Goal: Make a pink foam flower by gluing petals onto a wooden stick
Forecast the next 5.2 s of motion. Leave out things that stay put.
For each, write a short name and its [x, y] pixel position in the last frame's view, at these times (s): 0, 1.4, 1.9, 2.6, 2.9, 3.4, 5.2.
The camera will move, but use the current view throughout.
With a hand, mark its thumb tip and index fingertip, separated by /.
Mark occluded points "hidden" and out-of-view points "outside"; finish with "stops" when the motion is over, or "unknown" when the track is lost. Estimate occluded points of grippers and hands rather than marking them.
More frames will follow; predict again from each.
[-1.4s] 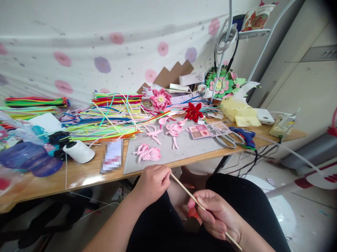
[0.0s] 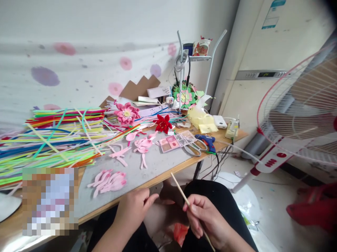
wooden stick: [193, 211] [159, 205] outside outside [141, 209] [149, 189] [140, 192]
blue hot glue gun: [207, 141] [225, 138] [192, 186] [170, 184] [181, 161] [180, 161] [205, 136]
left hand: [155, 195]/[148, 207] [157, 206]/[161, 213] [115, 237]/[121, 247] [111, 245]/[123, 237] [143, 191]/[147, 197] [148, 179]/[153, 184] [142, 184]/[150, 190]
right hand: [188, 203]/[185, 210] [223, 145]/[222, 145] [188, 202]/[186, 189] [169, 206]/[176, 198] [176, 180]/[174, 172] [172, 172]/[176, 174] [197, 145]/[199, 144]

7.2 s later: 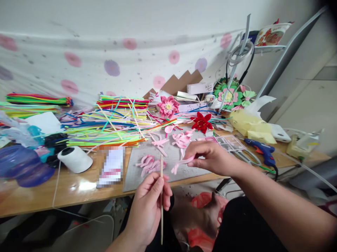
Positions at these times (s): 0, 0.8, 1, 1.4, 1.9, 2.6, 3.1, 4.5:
wooden stick: [162, 200] [185, 204] [185, 204] [186, 208] [188, 213] [185, 210] [187, 210] [186, 207]
pink foam petal: [184, 161] [204, 162] [204, 162] [204, 165] [207, 171] [200, 165] [201, 168] [197, 167]
left hand: [164, 178]/[168, 181] [191, 183]/[195, 189] [188, 182]/[195, 186] [190, 182]/[199, 190] [192, 184]/[201, 186] [190, 189]/[196, 188] [194, 191]/[200, 195] [188, 192]/[194, 184]
right hand: [186, 165]/[185, 164] [213, 163]/[207, 164] [214, 163]/[207, 165] [217, 167]/[210, 174] [223, 173]/[213, 178] [215, 165]/[196, 149] [199, 169]/[200, 180] [195, 169]/[200, 179]

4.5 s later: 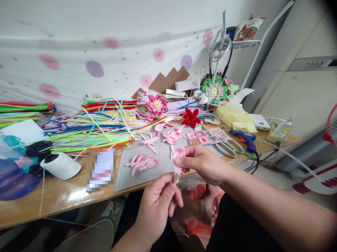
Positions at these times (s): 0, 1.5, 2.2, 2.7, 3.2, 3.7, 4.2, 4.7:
wooden stick: [171, 197] [153, 189] [159, 201] [163, 207] [165, 210] stops
blue hot glue gun: [246, 139] [246, 139] [264, 129] [224, 170] [212, 182] [213, 182] [213, 186] [217, 184]
pink foam petal: [179, 160] [152, 152] [159, 147] [165, 149] [169, 151] stops
left hand: [173, 184]/[179, 176] [158, 173]/[158, 169] [157, 170]/[158, 177] [160, 173]/[162, 175] [164, 176]/[166, 176] [166, 176]/[167, 177] [166, 176]/[168, 174] [166, 176]/[169, 179]
right hand: [174, 161]/[181, 170] [255, 140]/[257, 140] [256, 132]/[257, 138] [214, 186]/[211, 177] [199, 188]/[202, 192] [201, 188]/[202, 193] [202, 189]/[207, 195] [203, 187]/[211, 194]

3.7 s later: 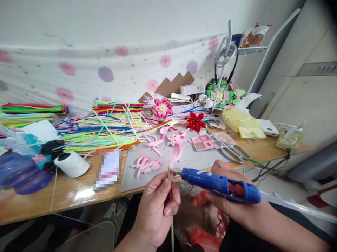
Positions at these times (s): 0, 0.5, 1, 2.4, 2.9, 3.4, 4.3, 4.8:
wooden stick: [172, 212] [171, 213] [171, 212] hidden [128, 192] [121, 200] [158, 195] [157, 196]
blue hot glue gun: [220, 185] [220, 188] [224, 185] [261, 140] [256, 147] stops
pink foam petal: [175, 154] [175, 154] [176, 153] hidden [125, 148] [122, 153] [166, 154] [166, 155]
pink foam petal: hidden hidden hidden hidden hidden [154, 170] [176, 169] [173, 170]
right hand: [206, 192]/[208, 197] [208, 192]/[213, 199] [209, 191]/[217, 199] [256, 142]/[257, 142] [200, 150]/[197, 147] [159, 170]/[157, 170] [178, 170]/[179, 176] [177, 173]/[178, 179]

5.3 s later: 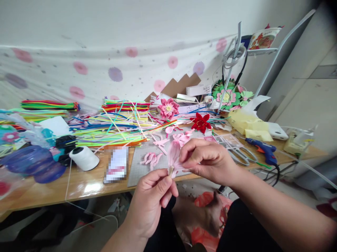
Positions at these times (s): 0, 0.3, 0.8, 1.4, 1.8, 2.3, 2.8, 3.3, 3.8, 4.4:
wooden stick: [166, 189] [163, 187] [165, 186] [165, 186] [146, 188] [142, 189] [144, 190] [157, 188] [175, 188] [173, 183]
pink foam petal: [174, 152] [165, 150] [168, 151] [168, 152] [139, 148] [132, 149] [132, 148] [140, 152] [160, 154] [162, 158]
pink foam petal: [182, 166] [178, 154] [179, 157] [181, 158] [152, 148] [145, 146] [143, 145] [152, 148] [171, 149] [170, 151]
pink foam petal: hidden hidden hidden hidden hidden [155, 159] [160, 160] [184, 149] [186, 154] [185, 154]
left hand: [172, 176]/[174, 177] [167, 173]/[170, 172] [167, 177]/[172, 180] [169, 177]/[174, 183] [151, 171]/[150, 166] [144, 169]/[143, 163] [143, 166]/[146, 162] [153, 163]/[156, 162] [173, 165]/[174, 170] [174, 169]/[176, 174]
right hand: [186, 170]/[187, 173] [182, 166]/[180, 142] [171, 172]/[171, 171] [170, 176]/[169, 176] [174, 156]/[170, 154] [165, 160]/[157, 157] [168, 158]/[164, 159] [181, 148]/[179, 144] [183, 154]/[188, 151] [179, 154]/[186, 152]

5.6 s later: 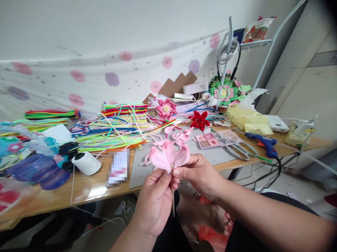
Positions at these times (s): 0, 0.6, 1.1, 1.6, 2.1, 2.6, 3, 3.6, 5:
wooden stick: [173, 193] [172, 195] [176, 179] [171, 183] [174, 191] [175, 191] [176, 191] [175, 192] hidden
blue hot glue gun: [264, 143] [264, 143] [264, 143] [259, 149] [245, 163] [222, 178] [220, 177] [218, 181] [254, 137]
pink foam petal: [158, 158] [155, 158] [156, 149] [154, 152] [154, 151] [158, 153] [158, 154] [155, 153] hidden
pink foam petal: [168, 151] [164, 151] [164, 144] [162, 146] [161, 147] [165, 147] [166, 148] [163, 148] hidden
pink foam petal: [182, 157] [177, 154] [174, 144] [174, 148] [173, 146] [178, 147] [179, 148] [176, 147] hidden
left hand: [172, 171]/[173, 175] [170, 169]/[170, 172] [172, 159]/[168, 163] [170, 163]/[167, 167] [168, 163]/[168, 165] [171, 165]/[170, 169] [172, 166]/[172, 170] [169, 166]/[168, 170] unknown
right hand: [172, 173]/[173, 178] [183, 165]/[177, 165] [272, 139]/[277, 143] unknown

